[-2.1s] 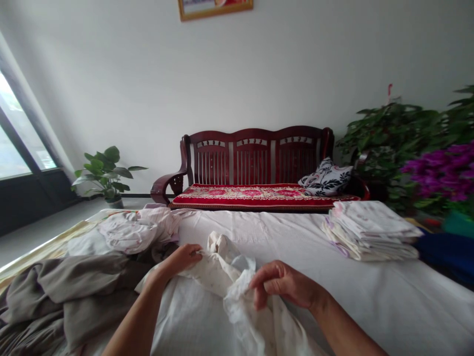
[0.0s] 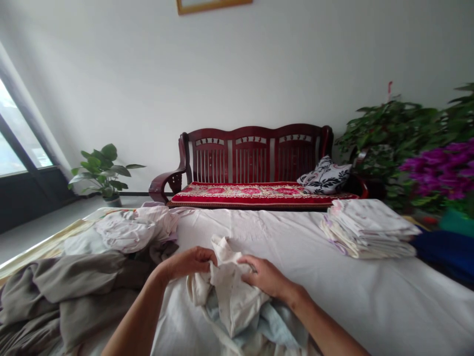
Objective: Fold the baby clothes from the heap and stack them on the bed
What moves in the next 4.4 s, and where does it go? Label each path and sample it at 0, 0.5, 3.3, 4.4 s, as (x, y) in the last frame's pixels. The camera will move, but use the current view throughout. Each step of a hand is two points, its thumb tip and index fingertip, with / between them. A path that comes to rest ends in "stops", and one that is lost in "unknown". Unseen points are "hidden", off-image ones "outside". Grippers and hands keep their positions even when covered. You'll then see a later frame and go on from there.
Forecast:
cream baby top with blue ribbed panel and lace hem: (237, 302) (261, 269) (259, 276) (261, 276)
left hand: (217, 270)/(217, 271) (206, 230)/(203, 236) (201, 242)/(204, 227) (208, 249)/(210, 243)

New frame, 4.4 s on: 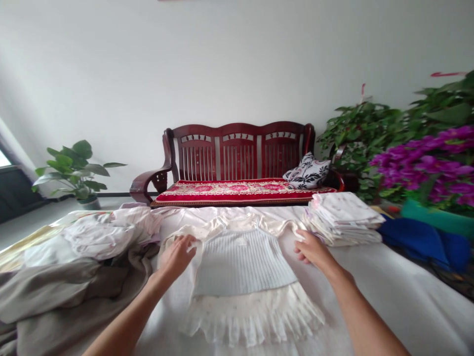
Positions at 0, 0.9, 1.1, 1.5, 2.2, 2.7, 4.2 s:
left hand: (192, 249)/(194, 242) (157, 254)/(166, 249) (185, 236)/(185, 240) (196, 229)/(195, 229) (196, 214)/(198, 215) (223, 231)/(222, 222) (153, 250)/(162, 242)
right hand: (292, 243)/(292, 232) (276, 253)/(266, 250) (275, 250)/(267, 252) (271, 216)/(266, 215) (267, 216)/(269, 216) (272, 216)/(273, 218) (240, 269)/(239, 253)

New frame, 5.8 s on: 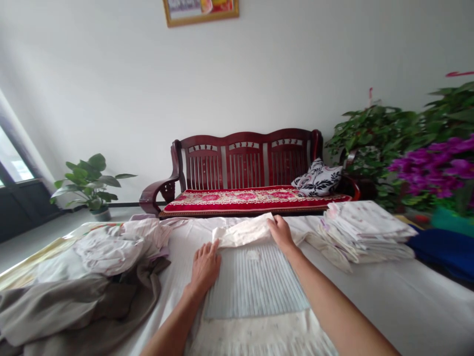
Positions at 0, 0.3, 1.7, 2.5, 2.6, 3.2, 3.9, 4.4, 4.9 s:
left hand: (216, 255)/(218, 240) (217, 255)/(221, 243) (228, 240)/(228, 232) (232, 246)/(226, 233) (232, 246)/(226, 233) (235, 254)/(238, 243) (230, 251)/(233, 249) (227, 234)/(225, 231) unknown
right hand: (269, 221)/(268, 222) (276, 229)/(278, 226) (285, 236)/(282, 227) (264, 250)/(265, 237) (269, 249)/(270, 237) (320, 242)/(316, 237) (298, 245)/(289, 236) (296, 244)/(288, 240) (295, 250)/(285, 248)

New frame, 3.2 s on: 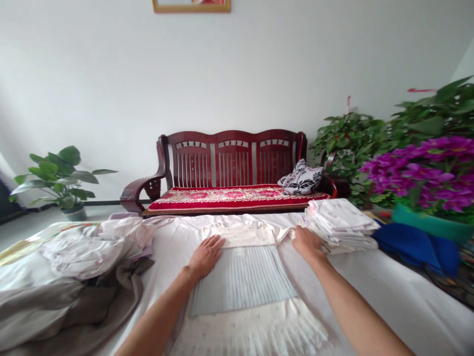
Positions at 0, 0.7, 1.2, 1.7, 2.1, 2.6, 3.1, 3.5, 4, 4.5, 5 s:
left hand: (221, 251)/(225, 240) (216, 248)/(220, 246) (214, 231)/(212, 229) unknown
right hand: (301, 237)/(297, 233) (281, 240)/(273, 232) (279, 240)/(272, 236) (278, 245)/(269, 244) (279, 225)/(272, 221) (269, 223)/(268, 225) (269, 240)/(263, 240) (261, 230)/(259, 222) (248, 231)/(245, 226) (255, 242)/(255, 230) (266, 274)/(261, 255)

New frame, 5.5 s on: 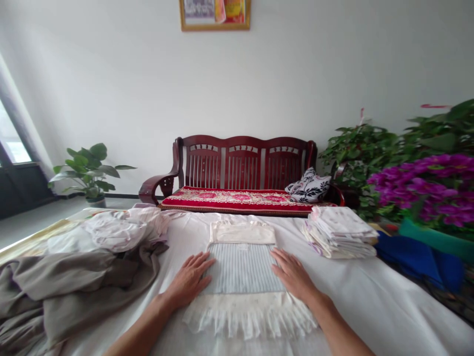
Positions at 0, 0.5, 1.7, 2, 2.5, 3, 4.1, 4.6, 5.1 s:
cream baby top with blue ribbed panel and lace hem: (244, 275) (244, 275) (244, 275) (244, 275) (243, 276) (244, 275) (246, 284) stops
left hand: (209, 277)/(215, 261) (206, 270)/(213, 263) (206, 269)/(212, 260) (205, 244)/(202, 238) (218, 231)/(210, 233) (219, 227)/(216, 226) (212, 277)/(220, 278) (209, 261)/(209, 255) (214, 265)/(211, 260)
right hand: (275, 265)/(269, 254) (279, 260)/(270, 254) (280, 261)/(271, 253) (284, 244)/(280, 240) unknown

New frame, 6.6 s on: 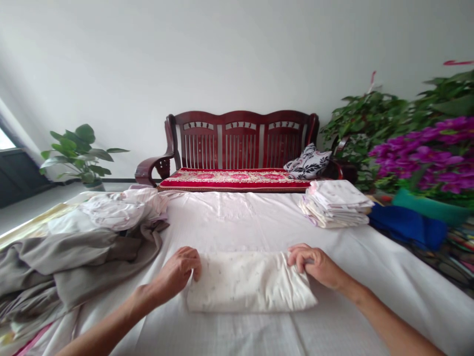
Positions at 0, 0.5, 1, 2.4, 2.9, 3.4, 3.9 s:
cream baby top with blue ribbed panel and lace hem: (248, 282) (245, 283) (249, 283) (247, 254) (246, 254) (249, 244) (245, 248)
left hand: (184, 271)/(196, 278) (235, 292)/(237, 259) (211, 272)/(217, 252) (211, 268)/(217, 242) (228, 264)/(242, 254) (224, 230)/(224, 234) (240, 224)/(241, 228)
right hand: (301, 262)/(301, 270) (251, 290)/(247, 259) (282, 272)/(272, 257) (260, 245)/(256, 234) (247, 247)/(249, 245) (254, 223)/(251, 219) (252, 229)/(255, 219)

